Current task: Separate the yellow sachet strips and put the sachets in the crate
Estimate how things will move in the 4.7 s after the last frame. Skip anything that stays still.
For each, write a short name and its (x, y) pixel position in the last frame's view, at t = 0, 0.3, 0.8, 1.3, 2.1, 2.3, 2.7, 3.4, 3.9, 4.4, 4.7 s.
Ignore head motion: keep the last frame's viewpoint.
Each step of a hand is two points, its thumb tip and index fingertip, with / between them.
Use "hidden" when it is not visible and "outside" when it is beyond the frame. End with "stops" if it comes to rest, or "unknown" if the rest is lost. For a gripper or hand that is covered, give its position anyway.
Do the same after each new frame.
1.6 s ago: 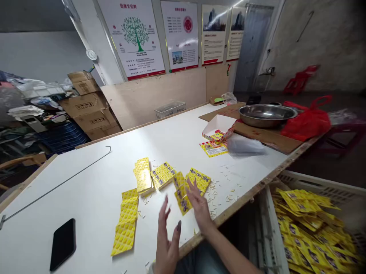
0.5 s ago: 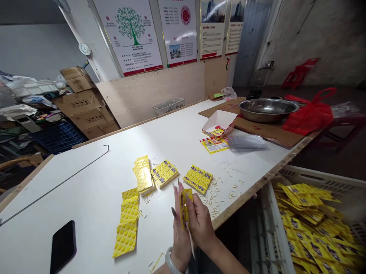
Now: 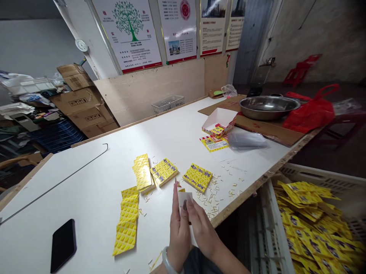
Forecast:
yellow sachet strip with purple print: (185, 204) (186, 200) (188, 205) (194, 209) (195, 208) (195, 208) (182, 233) stops
plain yellow patterned sachet strip: (127, 220) (127, 220) (127, 220) (128, 219) (159, 214) (178, 218) stops
left hand: (183, 205)/(175, 186) (187, 215)/(179, 195) (186, 213)/(181, 194) (127, 204)/(126, 197) (142, 194)/(145, 193) (168, 197)/(170, 198) (169, 201)/(172, 200) (170, 199)/(172, 202) (170, 201)/(173, 201) (171, 200)/(173, 203) (169, 198)/(173, 205)
right hand: (191, 202)/(180, 197) (188, 200)/(188, 204) (187, 207)/(185, 212) (190, 197)/(193, 206) (192, 194)/(193, 201) (191, 197)/(191, 204) (173, 219)/(177, 227) stops

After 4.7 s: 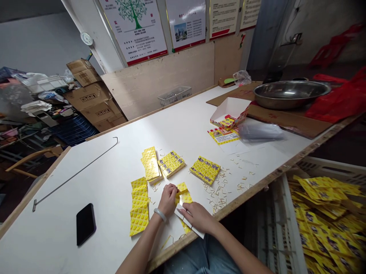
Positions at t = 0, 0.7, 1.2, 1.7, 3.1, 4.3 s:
yellow sachet strip with purple print: (189, 222) (190, 222) (190, 221) (190, 223) (194, 207) (194, 209)
left hand: (176, 188)/(180, 195) (182, 188)/(178, 193) (181, 190)/(178, 195) (174, 181)/(175, 182) (185, 209)/(190, 212) unknown
right hand: (180, 208)/(184, 215) (180, 209)/(184, 215) (180, 209)/(185, 215) (181, 208)/(186, 215) (187, 193)/(189, 201) (187, 193)/(190, 201)

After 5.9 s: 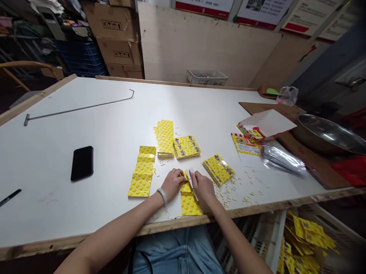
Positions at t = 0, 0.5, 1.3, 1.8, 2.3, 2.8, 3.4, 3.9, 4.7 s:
left hand: (186, 180)/(188, 181) (186, 180)/(187, 180) (189, 190)/(187, 190) (188, 191)/(187, 191) (189, 191)/(187, 192) (189, 190)/(188, 194) (185, 183)/(186, 176) (186, 181)/(187, 180) (188, 185)/(192, 185)
right hand: (192, 174)/(194, 178) (188, 174)/(191, 177) (189, 177)/(193, 179) (188, 185)/(192, 181) (195, 196)/(198, 195) (198, 195)/(195, 198) (198, 196)/(194, 198) (195, 193)/(192, 193) (194, 194)/(191, 197)

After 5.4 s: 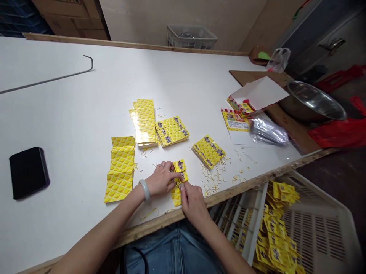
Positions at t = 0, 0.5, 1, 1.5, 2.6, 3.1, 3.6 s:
yellow sachet strip with purple print: (181, 175) (181, 176) (180, 177) (181, 183) (180, 183) (181, 184) (184, 182)
left hand: (174, 182)/(183, 180) (174, 183)/(183, 176) (176, 181)/(178, 172) (182, 185)/(178, 172) (177, 186)/(177, 176) (178, 187)/(177, 177) (177, 185)/(178, 172)
right hand: (183, 190)/(180, 192) (183, 190)/(180, 192) (182, 190)/(179, 191) (189, 193)/(187, 180) (186, 189)/(179, 177) (189, 189)/(185, 175) (193, 204)/(187, 180)

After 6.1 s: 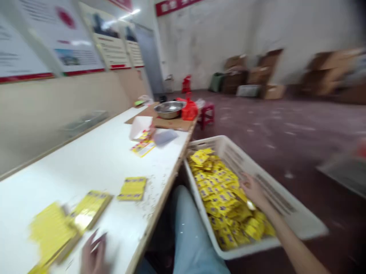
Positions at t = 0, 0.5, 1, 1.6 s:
left hand: (108, 245)/(100, 231) (98, 258)/(99, 244) outside outside
right hand: (240, 181)/(239, 174) (138, 184)/(137, 181) (136, 187)/(137, 173) (144, 194)/(145, 182)

